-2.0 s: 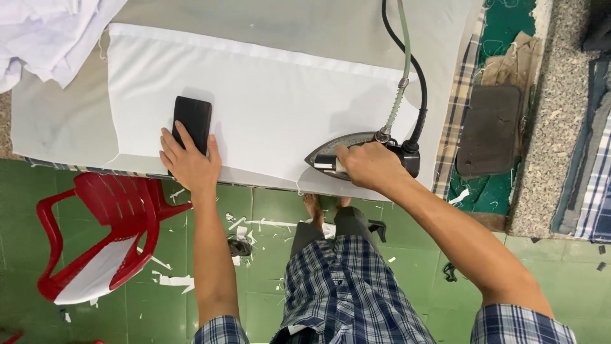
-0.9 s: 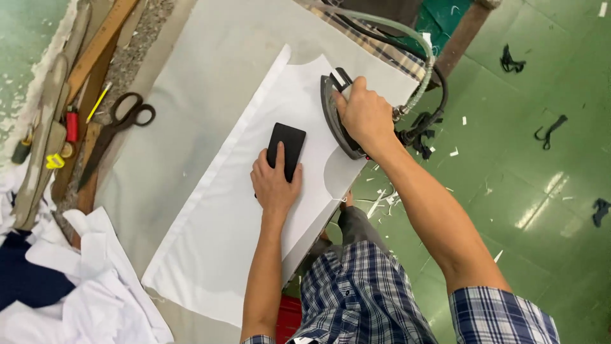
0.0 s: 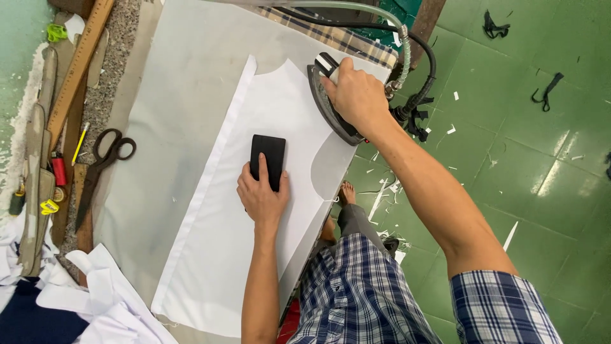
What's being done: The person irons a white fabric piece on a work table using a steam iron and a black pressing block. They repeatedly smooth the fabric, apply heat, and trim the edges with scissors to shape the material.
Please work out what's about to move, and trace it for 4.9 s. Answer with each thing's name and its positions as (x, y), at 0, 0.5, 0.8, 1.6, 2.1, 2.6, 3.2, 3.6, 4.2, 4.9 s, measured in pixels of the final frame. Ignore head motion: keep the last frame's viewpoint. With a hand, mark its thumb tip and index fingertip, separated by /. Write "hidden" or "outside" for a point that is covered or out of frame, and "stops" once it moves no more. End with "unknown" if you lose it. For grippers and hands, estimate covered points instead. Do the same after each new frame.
steam iron: (341, 100) (352, 78) (353, 51) (298, 79) (318, 28) (322, 37) (245, 230) (215, 340) outside outside
black pressing block: (266, 166) (268, 165) (257, 171) (237, 205) (290, 123) (269, 164) (253, 314) outside (264, 304) (238, 329)
left hand: (283, 171)/(261, 154) (284, 172)/(261, 154) (275, 175)/(249, 164) (251, 197)/(224, 206) (310, 131)/(281, 118) (287, 164)/(261, 160) (265, 301)/(245, 318) (283, 337)/outside (276, 293)/(254, 298) (253, 318)/(225, 327)
right hand: (323, 77)/(345, 79) (330, 61)/(354, 59) (327, 60)/(346, 42) (276, 99)/(290, 77) (338, 49)/(327, 6) (339, 33)/outside (242, 242)/(225, 221) outside outside outside

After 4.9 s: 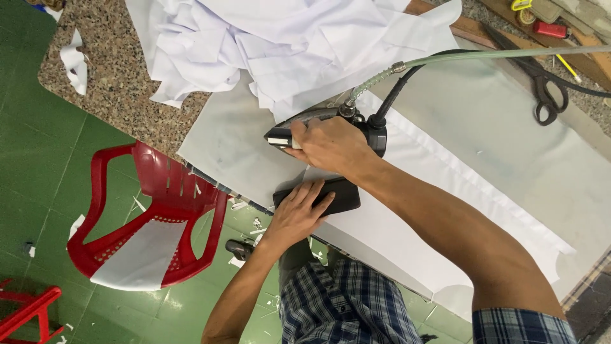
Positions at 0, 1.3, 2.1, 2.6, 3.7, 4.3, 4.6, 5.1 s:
steam iron: (325, 137) (408, 209) (529, 304) (551, 306) (436, 259) (587, 320) (601, 308) (600, 310)
black pressing block: (318, 199) (349, 135) (464, 242) (395, 216) (372, 205) (536, 288) (562, 289) (512, 250)
left hand: (324, 214)/(334, 194) (350, 153)/(355, 128) (456, 257)/(476, 244) (396, 232)/(410, 213) (373, 220)/(378, 197) (531, 306)/(542, 281) (559, 307)/(568, 283) (501, 263)/(517, 250)
right hand: (291, 150)/(306, 134) (405, 204)/(425, 202) (566, 310)/(567, 318) (567, 316)/(586, 310) (431, 270)/(447, 265) outside outside (610, 245)/outside

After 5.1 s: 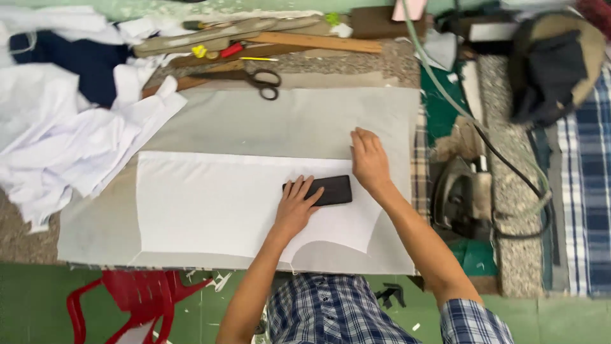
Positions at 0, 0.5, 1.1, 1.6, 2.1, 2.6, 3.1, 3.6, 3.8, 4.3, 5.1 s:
black pressing block: (319, 191) (237, 197) (218, 189) stops
large dark scissors: (241, 76) (232, 73) (198, 210) (119, 313) (143, 301) (262, 313) (292, 317) (234, 306) (232, 297) (232, 295) (344, 327)
left hand: (319, 206)/(324, 189) (245, 207)/(239, 190) (188, 215)/(180, 200) (141, 255)/(116, 236) (141, 256)/(117, 235) (186, 248)/(163, 231) (288, 290)/(300, 257) (267, 262)/(281, 235) (265, 262)/(280, 235) (264, 262)/(279, 235) (316, 249)/(321, 217)
right hand: (353, 145)/(352, 132) (269, 85)/(258, 72) (234, 227)/(240, 208) (161, 315)/(180, 328) (168, 313)/(192, 309) (264, 337)/(274, 326) (271, 328)/(278, 325) (220, 313)/(214, 303) (221, 300)/(202, 300) (218, 295)/(206, 290) (322, 341)/(321, 338)

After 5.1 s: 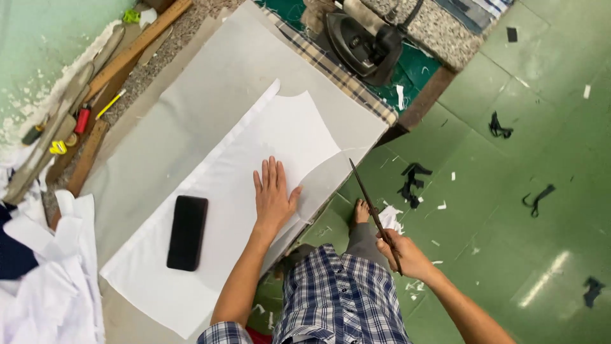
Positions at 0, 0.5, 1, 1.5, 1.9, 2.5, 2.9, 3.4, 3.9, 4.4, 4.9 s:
large dark scissors: (374, 212) (391, 188) (367, 179) (360, 180) (357, 177) (357, 178) (357, 178) (355, 177) (348, 164) (340, 152) (336, 147)
left hand: (301, 188)/(281, 164) (351, 177)/(341, 161) (333, 151)/(331, 145) (335, 152)/(335, 150) (335, 151)/(335, 150) (335, 151)/(335, 150) (337, 152)/(335, 150) (336, 153)/(335, 150) (334, 153)/(335, 149) stops
right hand: (376, 243)/(376, 244) (411, 214)/(404, 217) (386, 206)/(375, 216) (372, 208)/(369, 214) (365, 205)/(366, 212) (368, 205)/(365, 211) (367, 205)/(365, 211) (364, 205)/(365, 213) (357, 191)/(357, 200) (347, 178)/(349, 191) (342, 170)/(346, 185)

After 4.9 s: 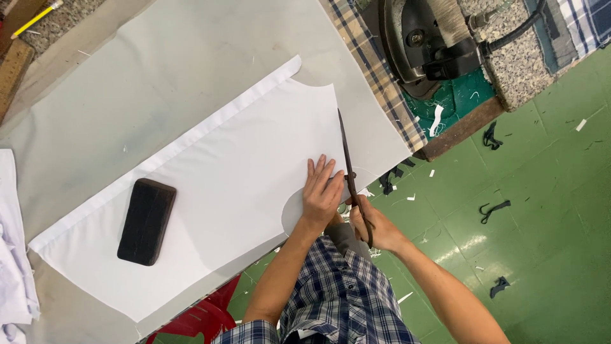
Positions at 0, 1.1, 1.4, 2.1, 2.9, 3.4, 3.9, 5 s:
steam iron: (428, 40) (428, 40) (428, 40) (428, 40) (428, 40) (432, 28) (284, 193) (302, 219)
black pressing block: (147, 222) (147, 222) (147, 222) (147, 222) (156, 217) (242, 187) (163, 258) (160, 263)
large dark scissors: (350, 176) (360, 145) (390, 114) (211, 6) (197, 20) stops
left hand: (340, 175)/(343, 171) (344, 176)/(341, 171) (269, 183)/(256, 173) (309, 225)/(279, 212) (191, 206)/(146, 206) (262, 191)/(239, 177) (181, 251)/(149, 259) (180, 255)/(148, 264)
right hand: (349, 205)/(346, 214) (353, 176)/(347, 184) (368, 152)/(370, 145) (242, 42)/(254, 18) (423, 83)/(461, 25) outside (272, 218)/(261, 187) (276, 255)/(290, 235)

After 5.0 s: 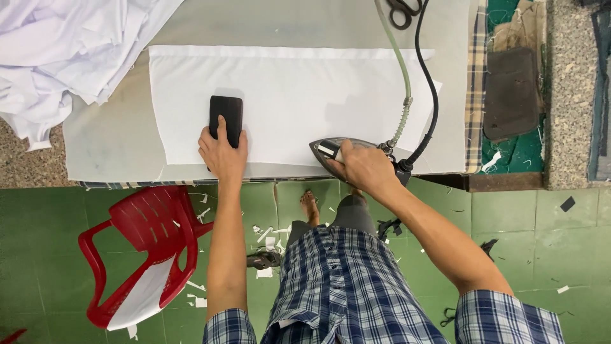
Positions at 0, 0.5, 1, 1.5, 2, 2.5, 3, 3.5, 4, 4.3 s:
steam iron: (355, 161) (382, 172) (493, 129) (498, 97) (513, 97) stops
black pressing block: (225, 126) (264, 125) (386, 135) (394, 129) (277, 127) (148, 142) (98, 147) stops
white shirt front panel: (286, 105) (286, 105) (286, 105) (286, 105) (286, 105) (286, 105) (286, 105) (292, 119) (300, 144) (310, 149)
left hand: (241, 132)/(220, 117) (277, 138)/(266, 118) (395, 151)/(401, 131) (406, 147)/(410, 125) (285, 145)/(286, 117) (164, 149)/(138, 137) (163, 138)/(130, 123) (230, 145)/(208, 126) (222, 165)/(200, 147) (229, 179)/(210, 162)
right hand: (330, 165)/(349, 158) (364, 182)/(382, 176) (520, 106)/(537, 112) (525, 112)/(546, 84) (416, 158)/(424, 136) (396, 173)/(420, 162) (377, 169)/(398, 151) (365, 163)/(379, 138) (379, 176)/(394, 153) (388, 187)/(405, 161)

